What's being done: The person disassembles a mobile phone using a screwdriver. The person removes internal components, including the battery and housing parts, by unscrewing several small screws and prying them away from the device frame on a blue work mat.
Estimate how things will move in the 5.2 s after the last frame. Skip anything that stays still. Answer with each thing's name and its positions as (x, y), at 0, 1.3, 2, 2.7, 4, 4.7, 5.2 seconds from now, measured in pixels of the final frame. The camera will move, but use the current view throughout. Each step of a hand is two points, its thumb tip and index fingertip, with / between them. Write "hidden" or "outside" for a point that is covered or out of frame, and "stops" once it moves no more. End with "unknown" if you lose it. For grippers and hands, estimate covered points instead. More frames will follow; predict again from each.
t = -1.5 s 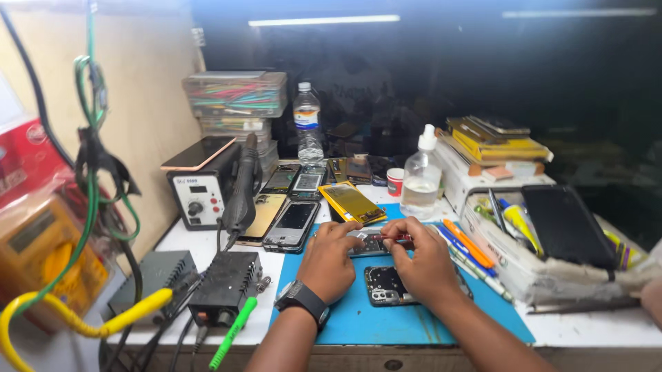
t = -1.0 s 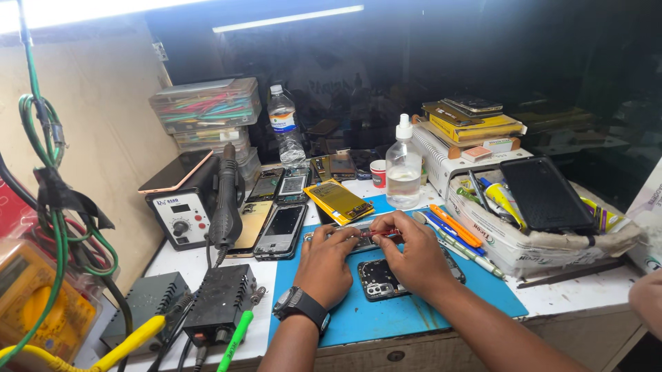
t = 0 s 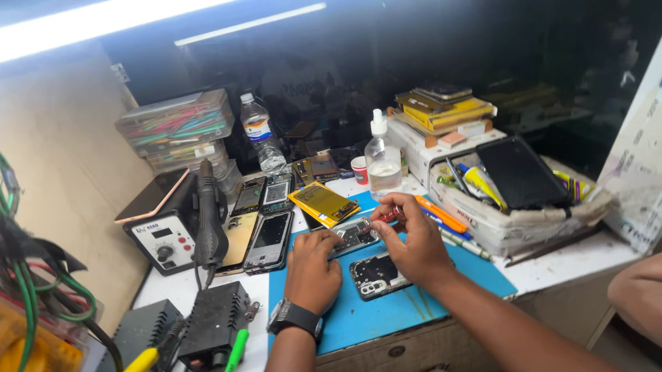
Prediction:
red precision screwdriver: (385, 219) (381, 222) (380, 228) (387, 228) (372, 244) (385, 230) (389, 233)
left hand: (333, 264)/(340, 244) (342, 267)/(345, 250) (352, 248)/(355, 245) (353, 254)/(354, 254) (359, 258)/(356, 255) stops
right hand: (376, 226)/(383, 202) (375, 226)/(382, 199) (371, 227)/(378, 198) (379, 220)/(384, 192) (366, 241)/(365, 212) (379, 220)/(385, 196) (380, 220)/(387, 197)

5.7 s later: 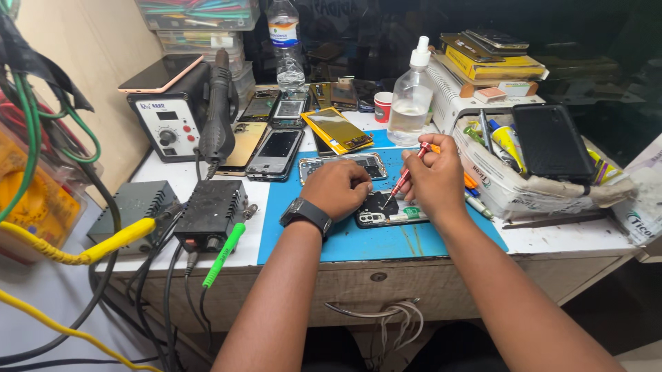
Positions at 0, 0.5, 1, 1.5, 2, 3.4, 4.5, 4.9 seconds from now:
red precision screwdriver: (408, 173) (422, 156) (409, 165) (408, 166) (409, 168) (420, 162) hidden hidden
black phone with exposed battery and cameras: (398, 208) (398, 208) (398, 208) (398, 208) (398, 208) (398, 208) (388, 195) (393, 166)
left hand: (370, 187)/(367, 184) (368, 186)/(366, 184) (362, 188)/(366, 188) (363, 191)/(369, 191) (368, 192)/(374, 191) (376, 192)/(373, 186) (371, 179)/(381, 157) (374, 173)/(360, 146)
right hand: (405, 153)/(422, 140) (424, 142)/(440, 127) (414, 148)/(425, 132) (411, 148)/(419, 135) (415, 150)/(421, 140) (432, 141)/(444, 129) (392, 172)/(395, 163) (406, 156)/(415, 146)

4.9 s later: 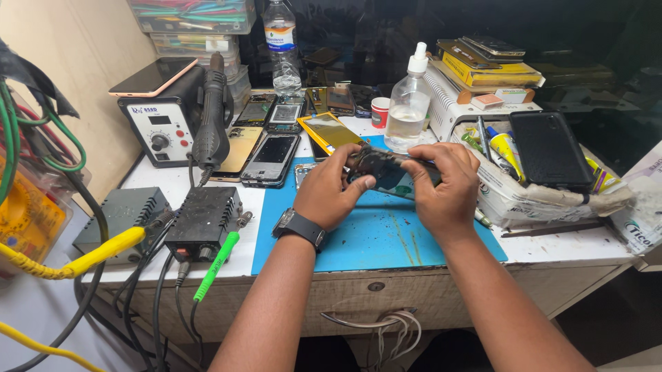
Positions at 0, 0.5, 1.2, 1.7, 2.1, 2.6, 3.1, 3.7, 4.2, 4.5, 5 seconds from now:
black phone with exposed battery and cameras: (391, 175) (390, 168) (365, 169) (375, 168) (379, 169) stops
left hand: (371, 181)/(357, 153) (362, 169)/(353, 162) (341, 152)/(339, 148) (362, 165)/(351, 129) (367, 172)/(356, 131) (368, 174)/(358, 139) stops
right hand: (404, 164)/(413, 154) (409, 159)/(416, 151) (401, 164)/(400, 170) (392, 175)/(402, 145) (392, 170)/(409, 131) (402, 165)/(406, 124) (384, 169)/(402, 124) (413, 148)/(399, 122) (387, 127)/(386, 121) (382, 122)/(385, 116) (394, 123)/(395, 117)

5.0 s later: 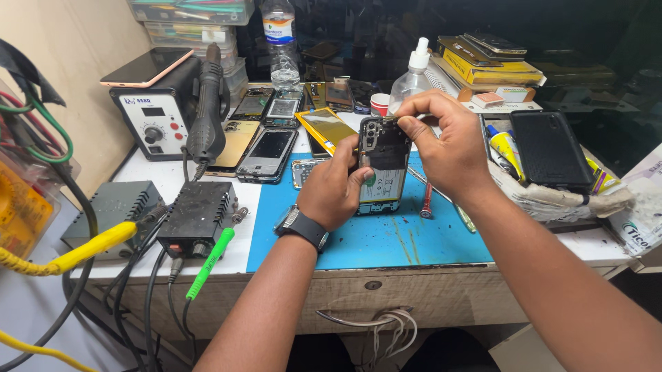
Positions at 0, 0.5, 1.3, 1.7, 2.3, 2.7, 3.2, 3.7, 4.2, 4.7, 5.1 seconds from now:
right hand: (398, 120)/(400, 114) (386, 129)/(378, 98) (389, 132)/(372, 86) (386, 125)/(370, 79) (386, 119)/(368, 88) (398, 125)/(372, 106) (414, 120)/(407, 108) (393, 117)/(399, 114) (441, 120)/(445, 111) (402, 122)/(399, 114) (412, 118)/(412, 120)

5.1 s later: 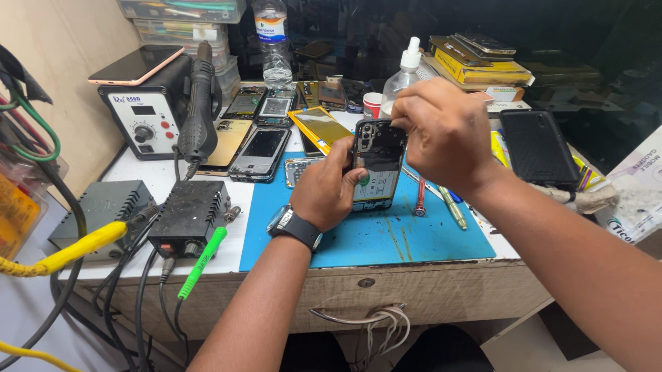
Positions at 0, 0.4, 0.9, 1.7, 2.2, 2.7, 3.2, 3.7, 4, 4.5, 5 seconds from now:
right hand: (403, 117)/(404, 119) (396, 118)/(400, 113) (403, 118)/(410, 121) (387, 149)/(408, 129) (385, 148)/(405, 123) (372, 155)/(404, 140) (380, 156)/(412, 122) (376, 153)/(409, 124) (374, 154)/(402, 120) (377, 153)/(405, 119) (385, 151)/(416, 126)

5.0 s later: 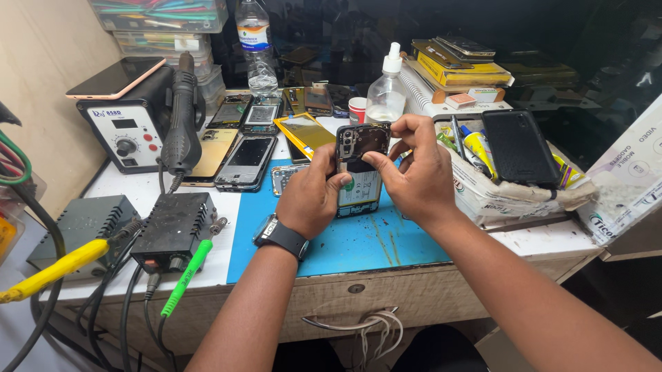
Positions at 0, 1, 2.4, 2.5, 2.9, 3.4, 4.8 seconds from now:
right hand: (366, 155)/(396, 129) (392, 135)/(389, 126) (394, 139)/(385, 130) (393, 139)/(385, 130) (394, 138)/(384, 130) (395, 136)/(386, 128) (377, 165)/(397, 133)

